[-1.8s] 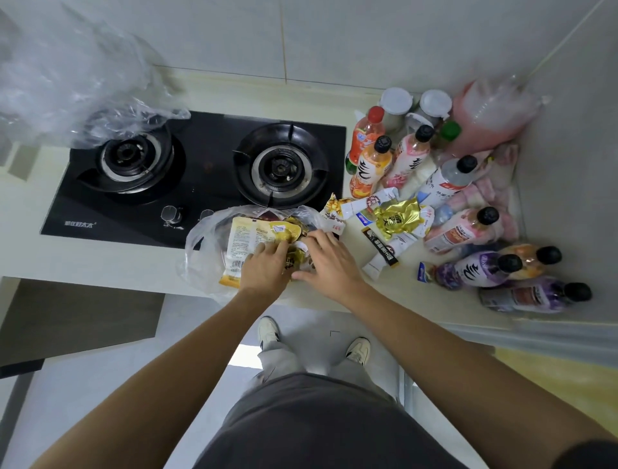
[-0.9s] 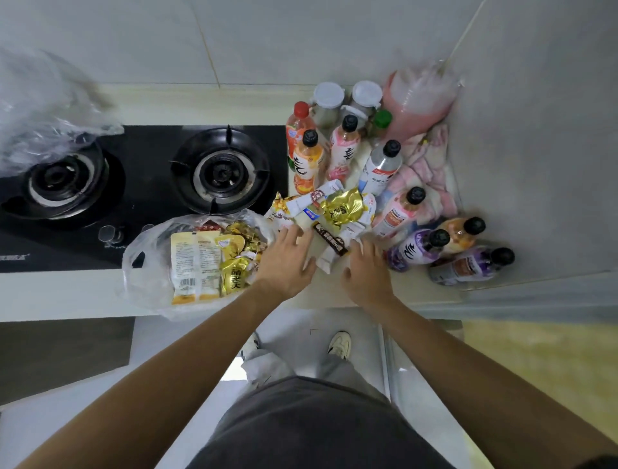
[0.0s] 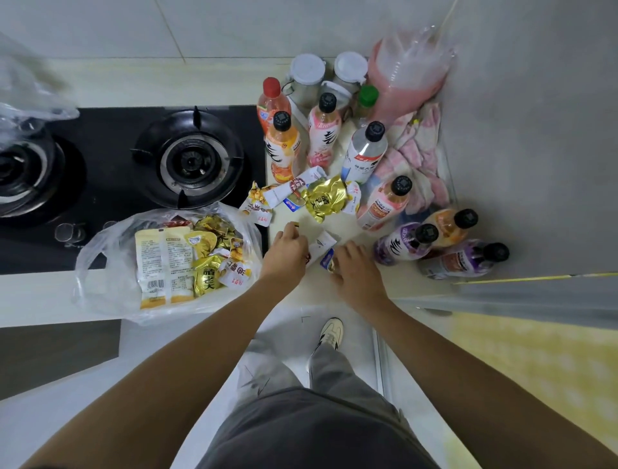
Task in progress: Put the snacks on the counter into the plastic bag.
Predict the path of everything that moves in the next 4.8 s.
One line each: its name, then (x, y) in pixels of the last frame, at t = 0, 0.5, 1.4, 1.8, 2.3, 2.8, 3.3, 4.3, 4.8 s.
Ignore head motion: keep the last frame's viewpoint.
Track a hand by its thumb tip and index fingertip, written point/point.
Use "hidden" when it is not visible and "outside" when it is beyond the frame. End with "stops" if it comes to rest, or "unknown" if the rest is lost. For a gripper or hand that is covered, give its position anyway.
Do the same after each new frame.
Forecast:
black stick snack packet: (303, 253) (260, 237) (185, 246) (176, 264) stops
white stick snack packet: (321, 246) (321, 246) (321, 246) (293, 260) (300, 258) (319, 244) (328, 253) (191, 248) (175, 233)
small blue-label snack packet: (329, 260) (296, 253) (230, 239) (187, 250) (187, 250) (187, 250) (187, 250) hidden hidden
yellow and white snack pouch: (256, 205) (256, 205) (256, 205) (256, 205) (267, 183) (282, 212) (298, 240) (150, 236) (172, 234)
left hand: (297, 255)/(298, 254) (254, 250)/(266, 246) (175, 252)/(174, 232) (273, 240)/(269, 218) (271, 217)/(266, 190) (294, 234)/(282, 202) (288, 259)/(287, 234) (169, 261)/(152, 245) (172, 248)/(153, 236)
right hand: (334, 277)/(339, 260) (315, 264)/(324, 255) (221, 245)/(222, 234) (310, 270)/(301, 244) (313, 269)/(314, 253) (319, 254)/(329, 247) (321, 260)/(333, 259) (191, 239)/(197, 255) (210, 232)/(209, 237)

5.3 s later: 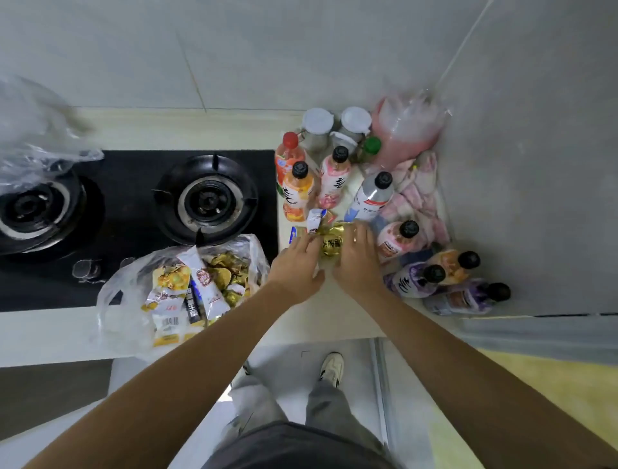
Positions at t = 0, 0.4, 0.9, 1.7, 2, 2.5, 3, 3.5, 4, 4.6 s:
gold foil snack packet: (333, 240) (336, 249) (319, 280) (239, 276) (162, 293) (176, 285) (171, 287) (148, 293) stops
yellow and white snack pouch: (358, 238) (356, 239) (332, 262) (282, 264) (195, 293) (199, 277) (205, 282) (204, 267) stops
white stick snack packet: (314, 221) (314, 221) (314, 221) (314, 221) (314, 221) (314, 221) (314, 221) (314, 221) (309, 231) (316, 246)
small blue-label snack packet: (327, 216) (327, 216) (327, 216) (327, 216) (327, 216) (327, 216) (327, 216) (327, 216) (325, 216) (327, 252)
left hand: (320, 272)/(319, 241) (325, 273)/(331, 244) (302, 286)/(319, 267) (240, 301)/(228, 270) (167, 314)/(144, 295) (176, 303)/(158, 283) (176, 309)/(159, 280) (260, 274)/(254, 252) (306, 256)/(297, 232) (301, 264)/(298, 249)
right hand: (337, 254)/(348, 236) (339, 270)/(347, 243) (336, 278)/(331, 258) (284, 273)/(282, 262) (195, 298)/(187, 289) (190, 296)/(198, 273) (212, 286)/(219, 267) (317, 266)/(315, 243) (331, 254)/(329, 220) (330, 262)/(332, 252)

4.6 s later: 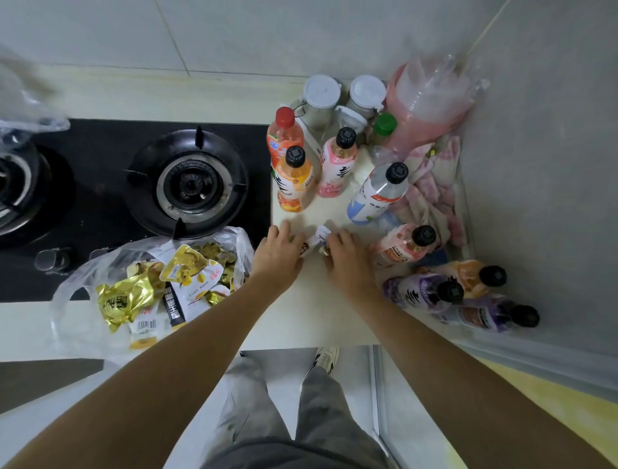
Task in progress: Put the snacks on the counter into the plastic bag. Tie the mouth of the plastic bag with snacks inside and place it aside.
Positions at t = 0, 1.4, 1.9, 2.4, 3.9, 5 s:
clear plastic bag with red logo: (153, 293) (153, 293) (153, 293) (171, 303) (146, 284) (26, 34)
white stick snack packet: (314, 241) (151, 283) (148, 296) (149, 308) hidden hidden
small blue-label snack packet: (326, 249) (180, 273) (179, 284) (181, 286) hidden hidden
left hand: (297, 261)/(294, 244) (154, 298)/(145, 283) (162, 301)/(138, 283) (126, 312)/(102, 296) outside unknown
right hand: (330, 260)/(331, 249) (172, 286)/(178, 273) (164, 299)/(181, 281) (208, 287)/(219, 274) (109, 185)/(108, 241) outside

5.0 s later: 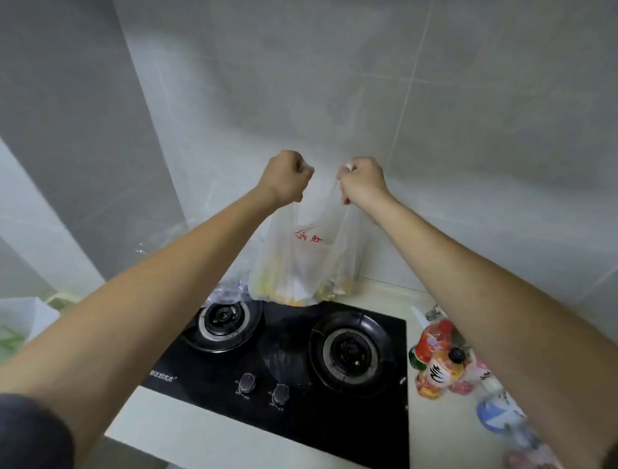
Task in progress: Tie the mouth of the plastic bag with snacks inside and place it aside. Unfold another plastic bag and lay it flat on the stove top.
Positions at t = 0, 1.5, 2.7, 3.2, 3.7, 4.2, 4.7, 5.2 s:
clear plastic bag with red logo: (304, 253) (313, 274) stops
white bag with green print: (21, 324) (21, 324) (85, 397) (143, 406) (310, 406) (393, 447) (393, 448) (390, 457)
left hand: (305, 169)/(302, 179) (134, 361)/(120, 337) outside (39, 393)/(29, 396) (268, 408)/(255, 411) (370, 423)/(376, 406) (383, 466)/(395, 446) outside/(381, 414)
right hand: (346, 175)/(340, 182) (194, 343)/(202, 315) (37, 387)/(61, 368) (139, 394)/(147, 390) (363, 439)/(365, 415) outside outside/(469, 454) outside/(427, 452)

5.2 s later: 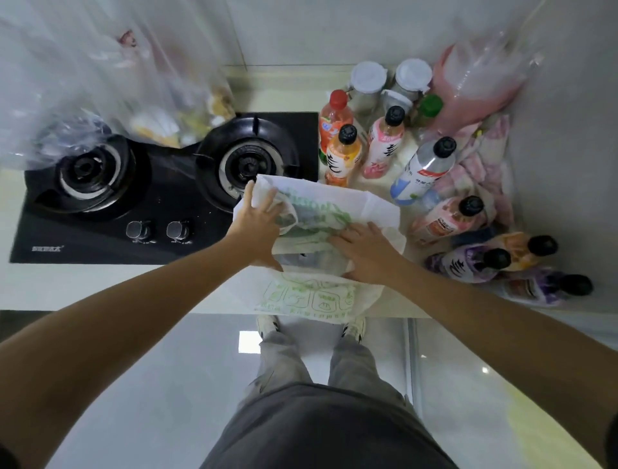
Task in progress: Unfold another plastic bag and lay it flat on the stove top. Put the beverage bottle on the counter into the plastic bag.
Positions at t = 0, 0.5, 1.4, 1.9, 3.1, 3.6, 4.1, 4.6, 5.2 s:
white bag with green print: (314, 250) (325, 248) (325, 246) (331, 248) (333, 227) stops
orange drink bottle with black cap: (343, 157) (343, 157) (343, 157) (343, 157) (344, 159) (315, 181) (329, 216) (345, 165) (347, 162)
pink drink bottle with black cap: (383, 143) (383, 143) (383, 143) (383, 143) (380, 149) (384, 176) (364, 207) (374, 164) (384, 156)
left hand: (286, 269)/(283, 221) (281, 275)/(298, 236) (288, 263)/(302, 224) (295, 279)/(295, 211) (348, 143)/(343, 122) (327, 140)/(310, 133) (337, 194)/(321, 186) (349, 149)/(336, 140) (346, 109)/(328, 90)
right hand: (343, 281)/(333, 240) (364, 271)/(350, 233) (369, 234)/(363, 218) (366, 285)/(359, 216) (383, 120)/(392, 110) (390, 136)/(417, 139) (362, 182)/(380, 179) (372, 142)/(385, 134) (430, 141)/(438, 130)

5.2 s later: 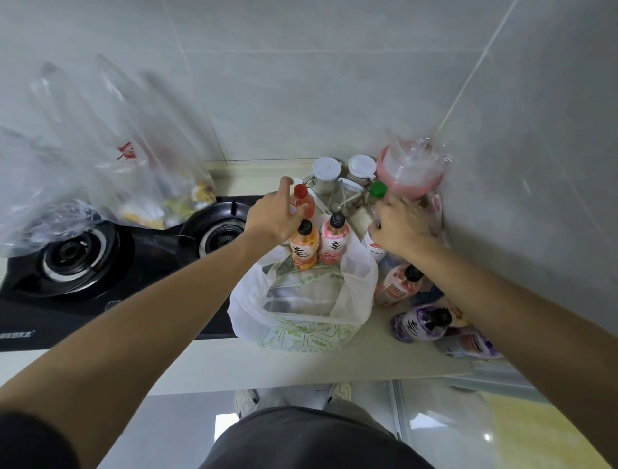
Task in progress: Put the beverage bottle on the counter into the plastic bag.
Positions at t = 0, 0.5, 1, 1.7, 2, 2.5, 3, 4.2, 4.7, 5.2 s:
orange-red bottle with red cap: (301, 201) (303, 204) (273, 206) (302, 270) (313, 269) (315, 269) (309, 264) stops
blue and white drink bottle: (375, 242) (377, 239) (366, 239) (333, 273) (343, 266) stops
peach drink bottle with black cap: (398, 285) (398, 285) (398, 285) (398, 285) (398, 285) (398, 285) (398, 285) (398, 285) (407, 291) (407, 309)
purple drink bottle with white label: (419, 324) (419, 324) (419, 324) (419, 324) (419, 324) (419, 324) (419, 324) (419, 324) (420, 332) (460, 336)
left hand: (306, 201)/(291, 186) (306, 195)/(299, 190) (281, 185)/(266, 175) (309, 264)/(296, 254) (320, 262)/(306, 253) (325, 269)/(313, 250) (310, 325)/(299, 310) (378, 298)/(371, 275) (415, 290)/(418, 272) (414, 283)/(399, 276)
right hand: (375, 222)/(381, 212) (371, 224)/(384, 225) (366, 215)/(383, 217) (332, 255)/(344, 253) (339, 253)/(350, 245) (375, 266)/(376, 259) (335, 323)/(337, 321) (400, 307)/(408, 296) (427, 319)/(437, 300) (453, 298)/(469, 297)

